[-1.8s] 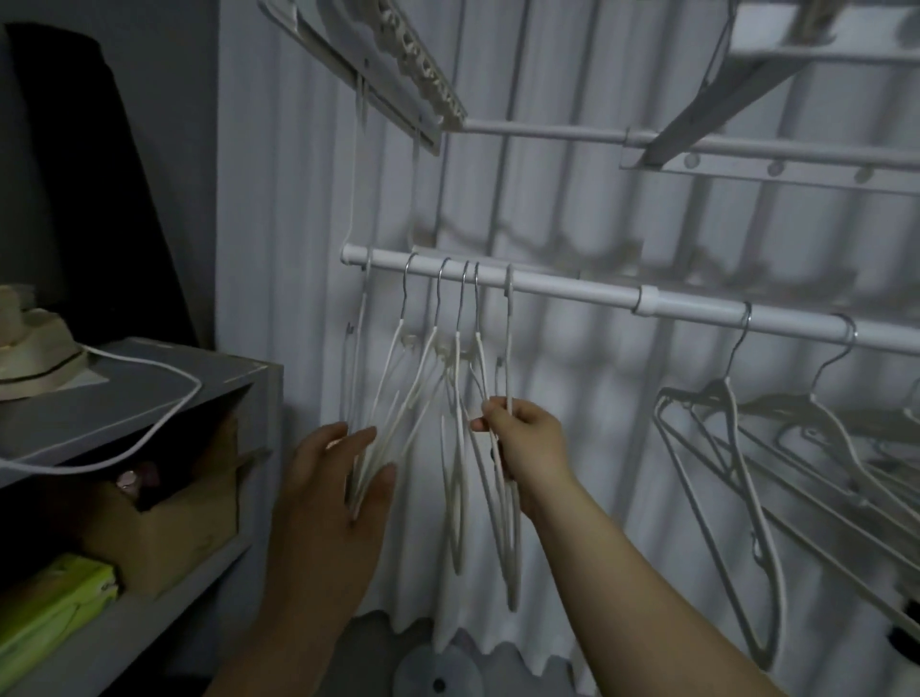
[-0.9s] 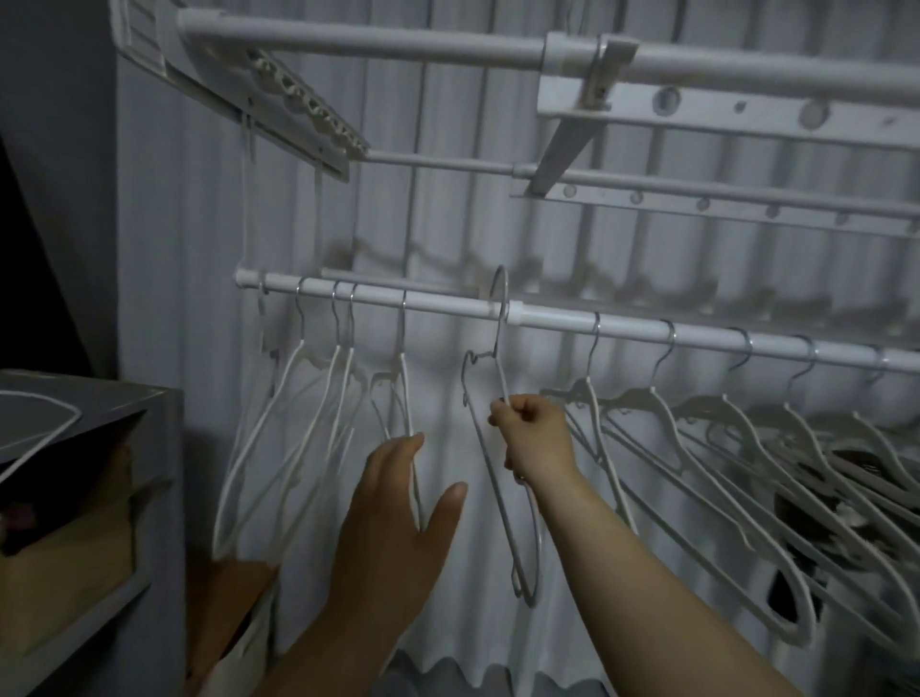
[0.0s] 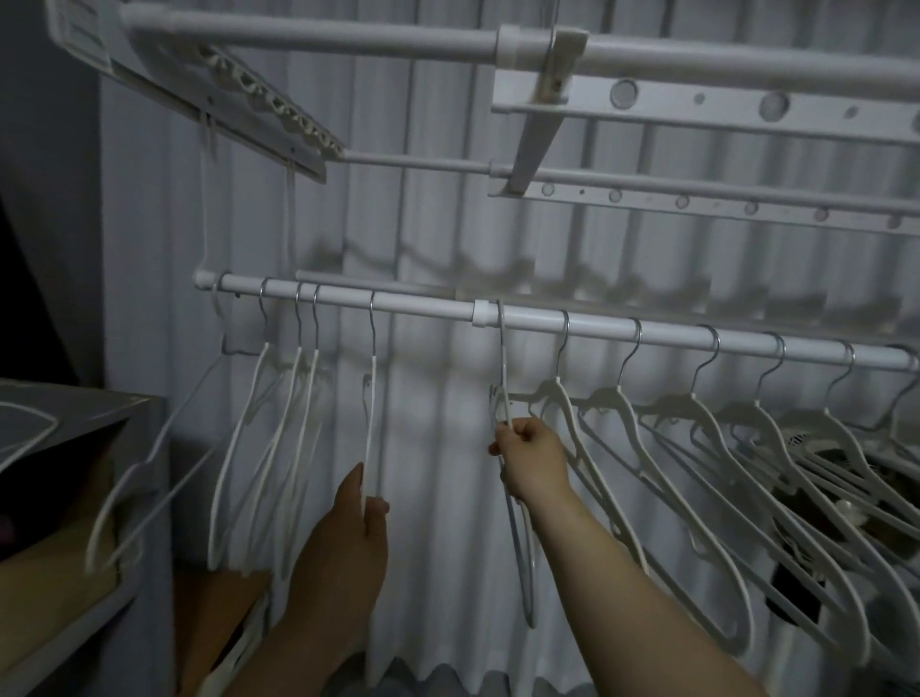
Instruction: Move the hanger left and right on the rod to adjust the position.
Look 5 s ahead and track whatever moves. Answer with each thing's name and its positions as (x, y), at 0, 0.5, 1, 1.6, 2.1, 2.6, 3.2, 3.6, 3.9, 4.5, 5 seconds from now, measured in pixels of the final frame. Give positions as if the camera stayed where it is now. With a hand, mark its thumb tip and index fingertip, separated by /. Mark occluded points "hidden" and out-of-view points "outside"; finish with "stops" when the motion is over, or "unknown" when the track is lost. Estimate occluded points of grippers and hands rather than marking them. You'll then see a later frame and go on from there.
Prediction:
gray wire hanger: (515, 481) (508, 481) (522, 486) (474, 483) (440, 471) stops
white plastic hanger: (369, 453) (400, 450) (439, 452) (396, 443) stops
white plastic hanger: (302, 446) (302, 446) (302, 446) (302, 446) (302, 446) (279, 440) (298, 459) (329, 467) (332, 466) (333, 467) (303, 468)
white plastic hanger: (273, 446) (273, 446) (273, 446) (273, 446) (273, 446) (272, 449) (277, 447) (285, 446) (304, 444) (325, 447) (309, 442)
left hand: (371, 492)/(360, 453) (399, 491)/(387, 451) (431, 498)/(420, 454) (376, 474)/(365, 450) (217, 515)/(197, 479) (226, 529)/(223, 556) (233, 524)/(226, 545) (244, 528)/(236, 543) (266, 535)/(257, 539) (270, 537)/(264, 540) (241, 495)/(223, 510)
right hand: (503, 424)/(498, 438) (519, 420)/(529, 407) (528, 462)/(533, 434) (486, 412)/(490, 386) (280, 414)/(309, 396) (265, 417)/(288, 417) (328, 426)/(310, 440) (366, 433)/(346, 444) (375, 434)/(361, 443) (377, 430)/(364, 429) (367, 437)/(351, 436)

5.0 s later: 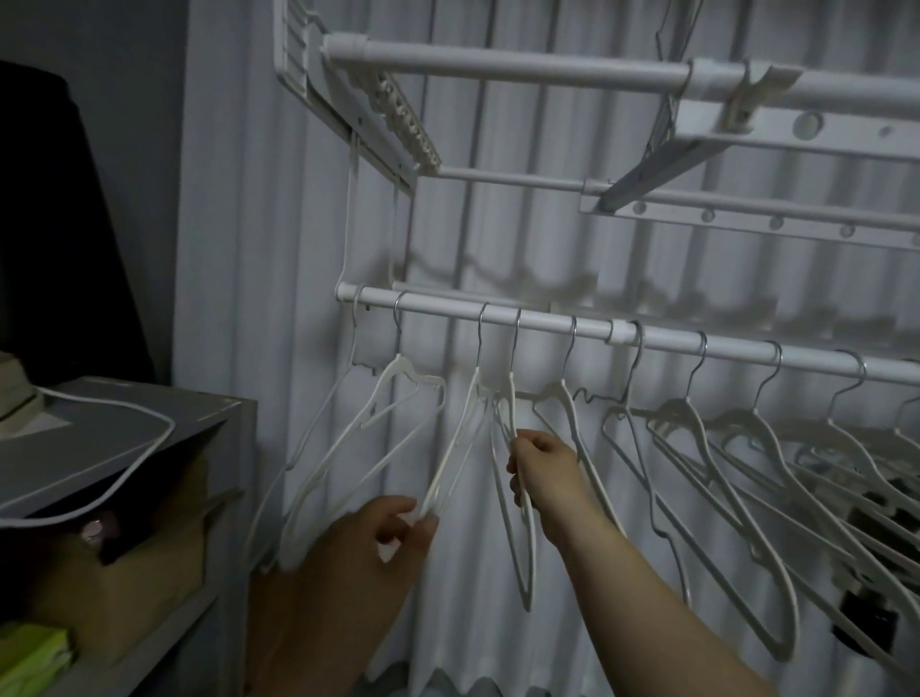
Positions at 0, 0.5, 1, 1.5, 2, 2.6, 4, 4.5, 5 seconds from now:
white plastic hanger: (516, 481) (493, 480) (499, 458) (499, 458) (499, 458) (499, 458) (566, 459) (542, 461) (542, 461)
white plastic hanger: (460, 453) (452, 464) (471, 482) (442, 466) (442, 466) (442, 466) (495, 471) (462, 472) (446, 464)
white plastic hanger: (367, 446) (362, 447) (417, 457) (417, 462) (403, 457) (408, 458) (417, 439) (375, 434) (375, 428)
thin pale wire hanger: (309, 453) (309, 453) (358, 457) (347, 451) (321, 451) (269, 441) (309, 447) stops
left hand: (433, 504)/(426, 519) (332, 466)/(312, 454) (358, 446)/(364, 450) (415, 483)/(404, 462) (374, 508)/(387, 500) (254, 466)/(266, 467) (389, 479)/(376, 449) (343, 475)/(337, 447) (349, 472)/(340, 438)
right hand: (515, 450)/(505, 449) (502, 448)/(494, 446) (445, 388)/(453, 364) (404, 437)/(408, 450) (388, 414)/(392, 397) (398, 418)/(394, 398) (496, 464)/(501, 436) (477, 459)/(469, 420) (461, 455)/(458, 417)

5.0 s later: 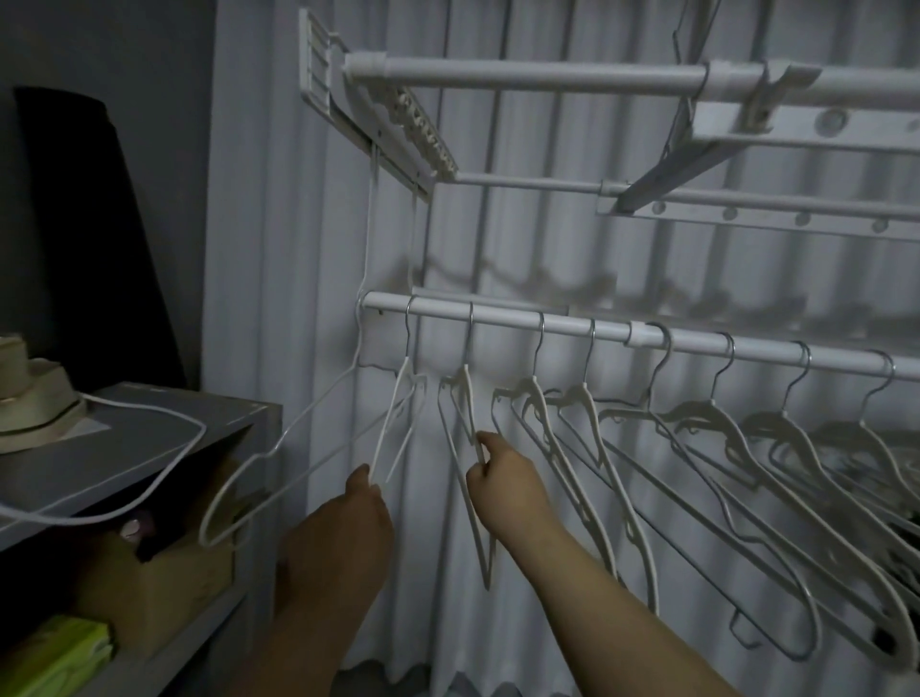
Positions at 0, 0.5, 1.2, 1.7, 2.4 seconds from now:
white plastic hanger: (558, 467) (558, 467) (554, 461) (536, 455) (554, 457)
white plastic hanger: (397, 431) (404, 434) (409, 435) (402, 431) (416, 435)
left hand: (372, 475)/(364, 441) (387, 484)/(375, 446) (395, 483)/(383, 440) (385, 480)/(374, 449) (411, 472)/(395, 459)
right hand: (482, 458)/(477, 420) (505, 431)/(508, 412) (592, 464)/(578, 457) (574, 465)/(560, 464) (583, 459)/(586, 438)

